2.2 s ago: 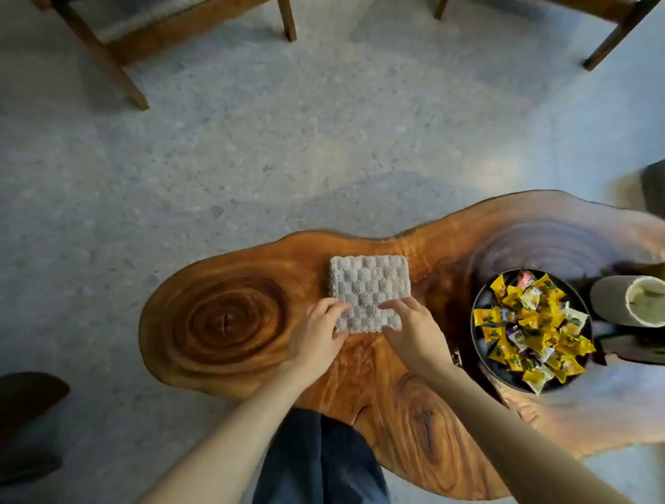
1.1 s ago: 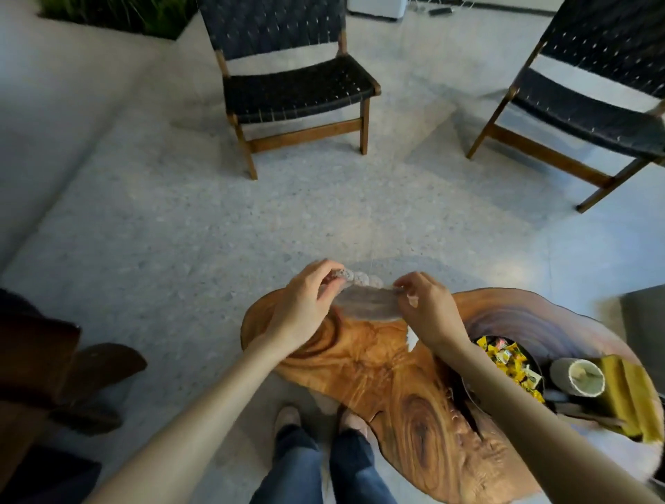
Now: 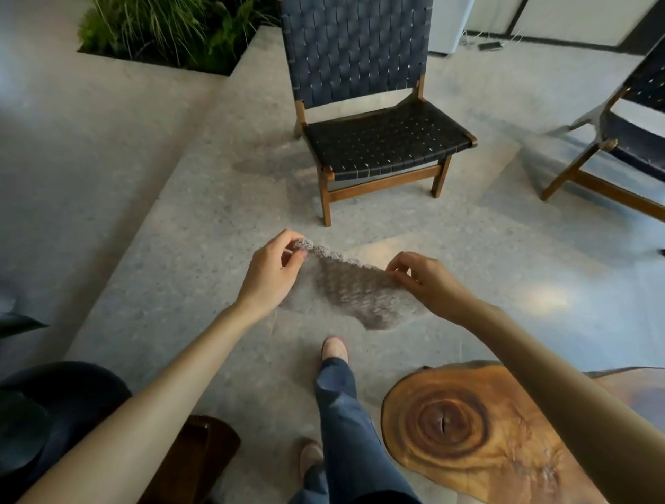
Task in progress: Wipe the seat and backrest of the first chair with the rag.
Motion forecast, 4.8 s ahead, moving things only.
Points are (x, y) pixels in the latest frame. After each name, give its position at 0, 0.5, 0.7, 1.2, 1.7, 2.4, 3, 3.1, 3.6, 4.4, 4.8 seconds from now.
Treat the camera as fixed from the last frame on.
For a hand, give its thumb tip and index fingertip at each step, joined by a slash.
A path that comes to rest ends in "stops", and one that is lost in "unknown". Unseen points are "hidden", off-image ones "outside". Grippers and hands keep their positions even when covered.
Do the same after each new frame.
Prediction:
light grey textured rag: (351, 287) (374, 149) (385, 121) (389, 81) (384, 116) (371, 149) (374, 149) (374, 149) (380, 149) (360, 153) (348, 162)
left hand: (304, 248)/(305, 247) (338, 123)/(339, 120) (346, 101)/(349, 97) (361, 69)/(362, 66) (359, 121)/(359, 120) (345, 138)/(342, 135) (351, 148)/(343, 136) (350, 148)/(345, 136) (363, 152)/(361, 145) (333, 153)/(327, 143) (322, 157)/(317, 150)
right hand: (388, 274)/(388, 275) (402, 128)/(399, 136) (396, 107)/(401, 109) (413, 67)/(406, 65) (401, 122)/(393, 122) (378, 142)/(378, 130) (397, 140)/(410, 141) (398, 139)/(406, 139) (402, 140)/(411, 141) (354, 150)/(350, 142) (340, 165)/(333, 155)

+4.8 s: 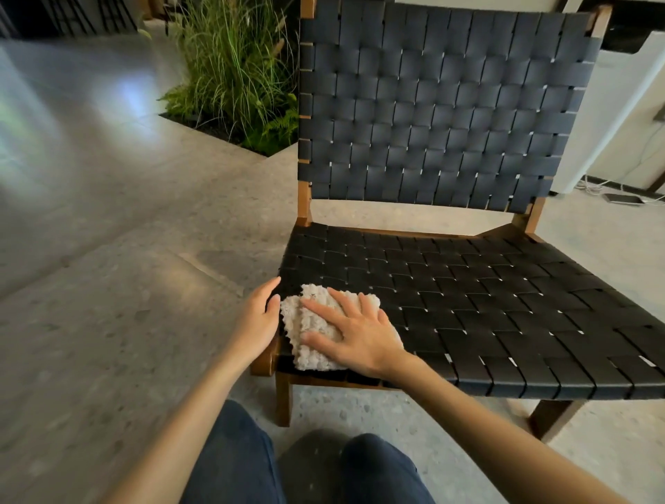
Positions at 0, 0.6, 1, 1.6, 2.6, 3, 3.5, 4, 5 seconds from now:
light grey textured rag: (335, 327) (322, 259) (324, 231) (316, 258) (345, 313) (341, 262) (337, 235) (351, 251) (410, 340)
left hand: (278, 294)/(279, 273) (285, 259)/(282, 245) (300, 249)/(292, 234) (276, 257)/(273, 248) (289, 278)/(293, 256) (307, 258)/(300, 240) (323, 253)/(321, 236) (320, 251)/(319, 238) (331, 286)/(332, 268)
right hand: (303, 333)/(303, 298) (301, 249)/(297, 236) (309, 220)/(305, 215) (298, 248)/(288, 240) (316, 304)/(309, 282) (322, 247)/(320, 235) (321, 220)/(324, 220) (333, 242)/(334, 232) (379, 330)/(370, 308)

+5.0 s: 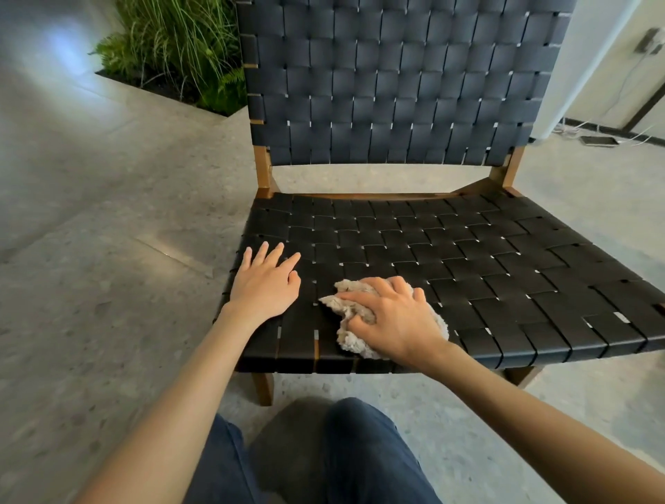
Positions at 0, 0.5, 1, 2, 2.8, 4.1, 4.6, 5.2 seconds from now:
light grey textured rag: (382, 320) (352, 241) (343, 205) (401, 307) (415, 254) (457, 290) (523, 310) (449, 223)
left hand: (296, 267)/(296, 245) (314, 238)/(307, 217) (328, 227)/(315, 207) (341, 267)/(334, 245) (375, 252)/(366, 230) (398, 262)/(391, 242) (420, 272)/(408, 251) (425, 237)/(414, 216)
right hand: (349, 313)/(340, 288) (333, 233)/(329, 218) (320, 194)/(328, 192) (368, 296)/(361, 282) (391, 243)/(390, 231) (429, 276)/(424, 268) (486, 290)/(480, 276) (430, 211)/(429, 204)

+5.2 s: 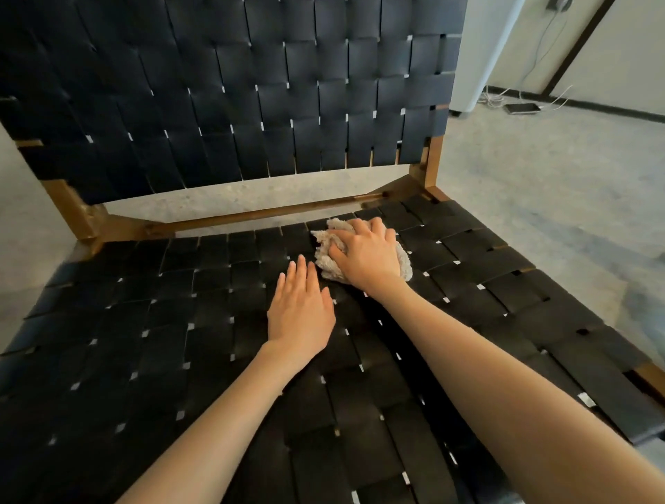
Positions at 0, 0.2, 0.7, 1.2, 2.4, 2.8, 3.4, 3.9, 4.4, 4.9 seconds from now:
light grey textured rag: (361, 251) (353, 230) (384, 245) (459, 375) (415, 224) (432, 206) (544, 302) (540, 424) (515, 399) (393, 389)
left hand: (326, 283)/(310, 252) (326, 266)/(311, 237) (333, 261)/(315, 235) (365, 327)/(352, 292) (395, 273)/(379, 242) (394, 273)/(381, 242) (376, 328)/(375, 294) (326, 410)/(331, 363) (286, 419)/(286, 368) (287, 405)/(284, 353)
right hand: (332, 240)/(333, 227) (326, 215)/(332, 211) (356, 235)/(359, 223) (413, 355)/(409, 329) (383, 213)/(388, 203) (412, 195)/(421, 188) (521, 287)/(523, 267) (502, 394)/(485, 372) (481, 387)/(470, 354) (346, 374)/(343, 345)

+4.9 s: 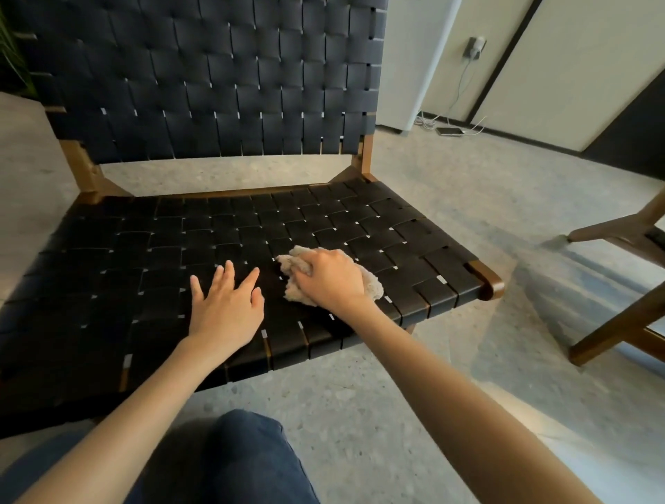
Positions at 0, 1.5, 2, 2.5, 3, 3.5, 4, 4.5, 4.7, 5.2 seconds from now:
light grey textured rag: (326, 277) (307, 224) (367, 192) (232, 205) (178, 206) (120, 229) (258, 236) (68, 267) (158, 279) (163, 303)
left hand: (257, 285)/(254, 259) (276, 228)/(268, 210) (273, 226)/(266, 206) (191, 227)/(185, 208) (100, 239)/(81, 218) (80, 267)/(53, 241) (72, 277)/(43, 251) (30, 330)/(8, 296) (24, 329)/(7, 297) outside
right hand: (296, 264)/(295, 253) (281, 219)/(277, 204) (347, 182)/(351, 179) (204, 195)/(199, 183) (147, 200)/(153, 187) (87, 221)/(78, 209) (230, 234)/(234, 213) (20, 272)/(9, 256) (118, 284)/(107, 266) (114, 306)/(99, 291)

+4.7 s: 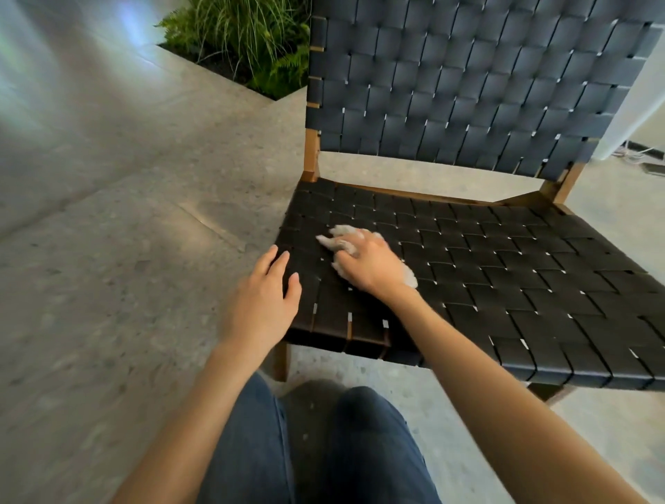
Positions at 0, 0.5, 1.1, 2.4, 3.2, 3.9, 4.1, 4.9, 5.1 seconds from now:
light grey textured rag: (366, 258) (373, 279) (462, 309) (545, 351) (316, 310) (275, 309) (277, 317) (543, 358) (636, 376)
left hand: (296, 268)/(285, 242) (278, 298)/(276, 265) (278, 297)/(274, 265) (414, 345)/(412, 308) (222, 353)/(215, 312) (165, 366)/(165, 316) (175, 359)/(174, 308) (446, 346)/(429, 309) (532, 371)/(503, 318)
right hand: (341, 253)/(331, 235) (342, 270)/(330, 254) (435, 295)/(424, 276) (513, 327)/(501, 305) (287, 299)/(269, 280) (238, 342)/(207, 329) (233, 339)/(225, 320) (505, 389)/(503, 343) (601, 391)/(593, 352)

